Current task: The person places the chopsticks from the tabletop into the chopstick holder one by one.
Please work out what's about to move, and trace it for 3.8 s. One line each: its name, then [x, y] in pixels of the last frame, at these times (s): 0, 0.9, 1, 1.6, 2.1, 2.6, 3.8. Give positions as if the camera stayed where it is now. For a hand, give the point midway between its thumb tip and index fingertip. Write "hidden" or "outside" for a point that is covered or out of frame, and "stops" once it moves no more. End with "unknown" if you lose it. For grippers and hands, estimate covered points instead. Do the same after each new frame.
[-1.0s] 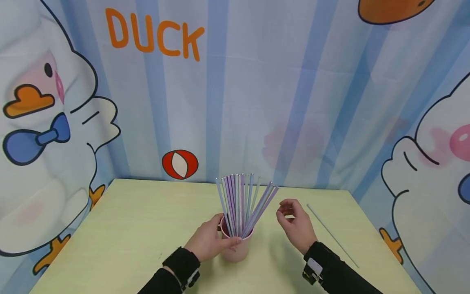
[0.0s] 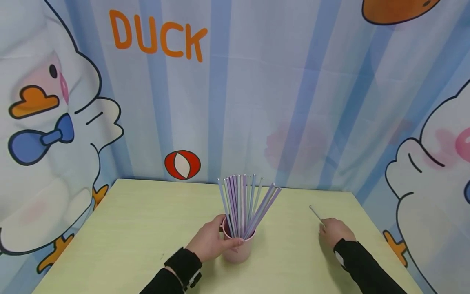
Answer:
pale blue straw-like chopstick: [319, 218] [314, 225] [313, 225] [310, 215] [309, 208] [297, 197] hidden
right hand: [314, 221] [314, 227] [313, 227] [306, 213] [303, 194] [298, 179] unknown

